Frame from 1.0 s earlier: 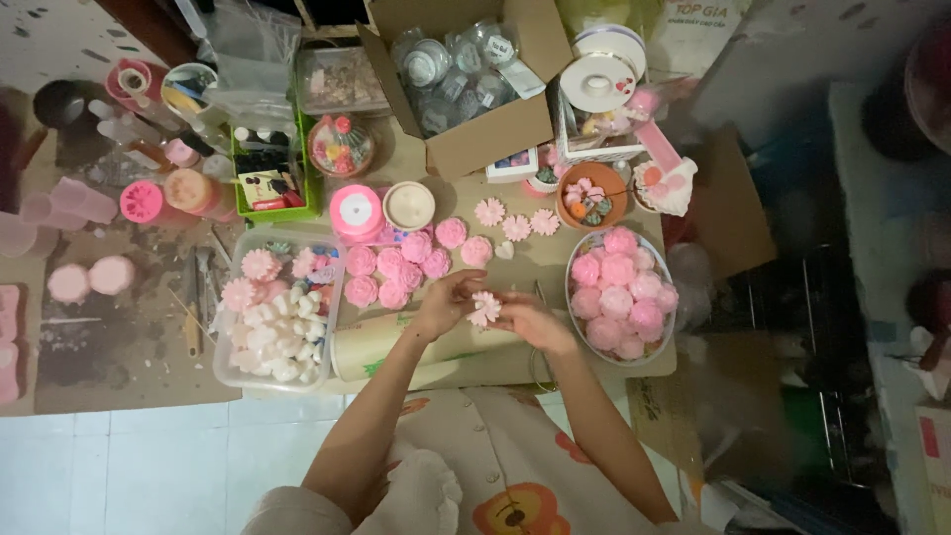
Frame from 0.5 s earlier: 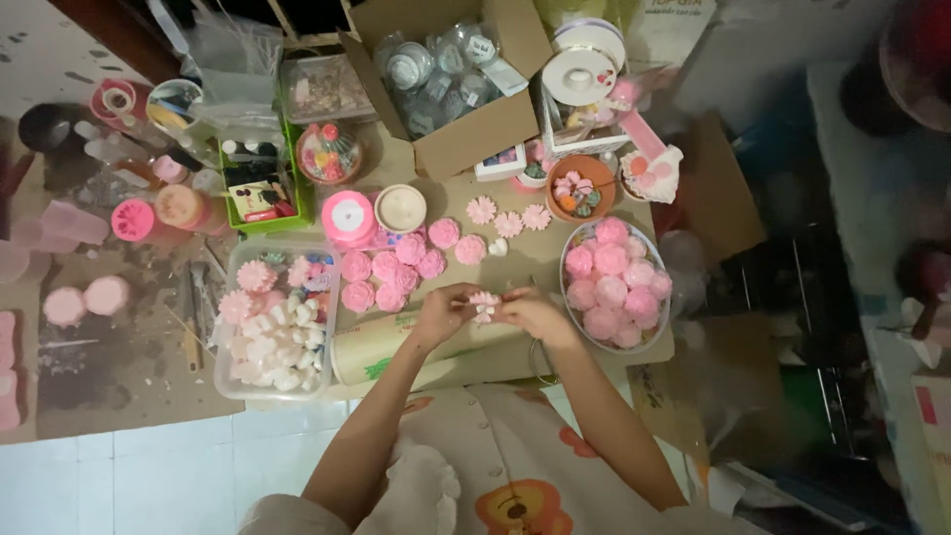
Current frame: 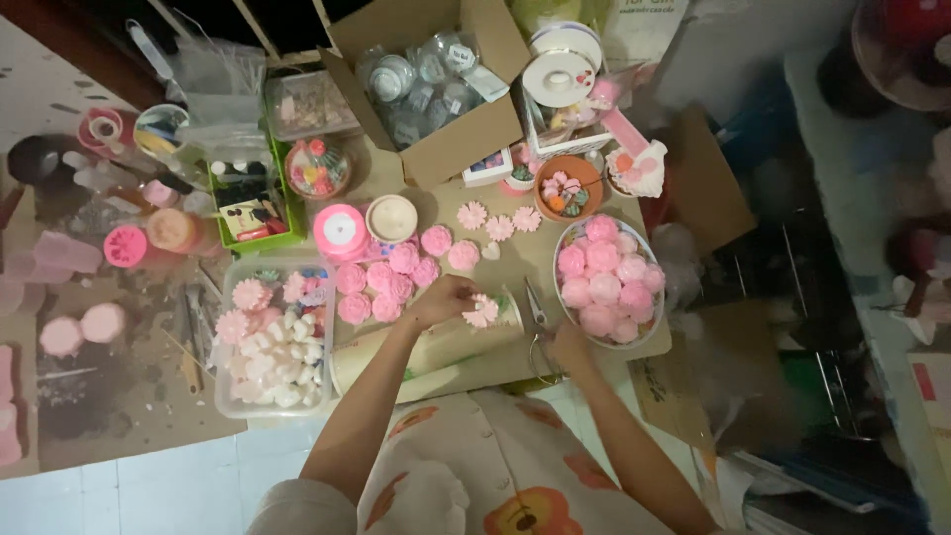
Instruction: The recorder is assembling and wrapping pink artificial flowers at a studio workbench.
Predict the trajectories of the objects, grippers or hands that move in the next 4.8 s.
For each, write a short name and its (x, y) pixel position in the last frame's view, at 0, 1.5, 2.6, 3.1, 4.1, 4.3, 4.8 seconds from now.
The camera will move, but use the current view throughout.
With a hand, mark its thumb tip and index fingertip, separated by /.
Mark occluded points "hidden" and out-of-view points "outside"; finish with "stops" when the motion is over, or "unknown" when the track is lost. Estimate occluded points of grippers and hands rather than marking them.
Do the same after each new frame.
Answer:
pale pink artificial flower: (480, 311) (475, 295) (487, 243) (491, 256) (498, 273) (507, 304) (494, 374)
metal scissors: (539, 328) (535, 340) (551, 337) (520, 408) stops
left hand: (476, 305)/(478, 298) (472, 289)/(477, 282) (465, 238)/(472, 237) (464, 254)/(476, 243) (471, 271)/(490, 262) (480, 291)/(507, 290) (486, 348)/(517, 339)
right hand: (547, 340)/(551, 336) (549, 360)/(557, 331) (549, 345)/(565, 346) (543, 284)/(525, 288) (527, 279)/(520, 263) (526, 307)/(520, 292) (510, 360)/(522, 337)

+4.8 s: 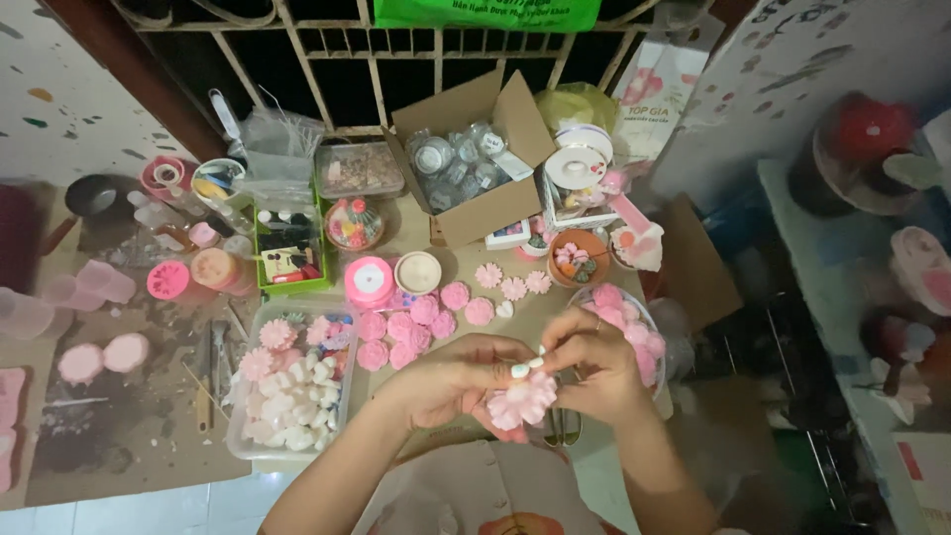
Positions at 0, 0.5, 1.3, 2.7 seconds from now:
pale pink artificial flower: (522, 398) (511, 345) (513, 338) (528, 335)
left hand: (518, 371)/(542, 368) (503, 344)/(496, 315) (508, 356)/(502, 313) (525, 357)/(536, 318)
right hand: (533, 390)/(547, 366) (538, 376)/(559, 350) (560, 339)/(570, 339) (571, 330)/(555, 319)

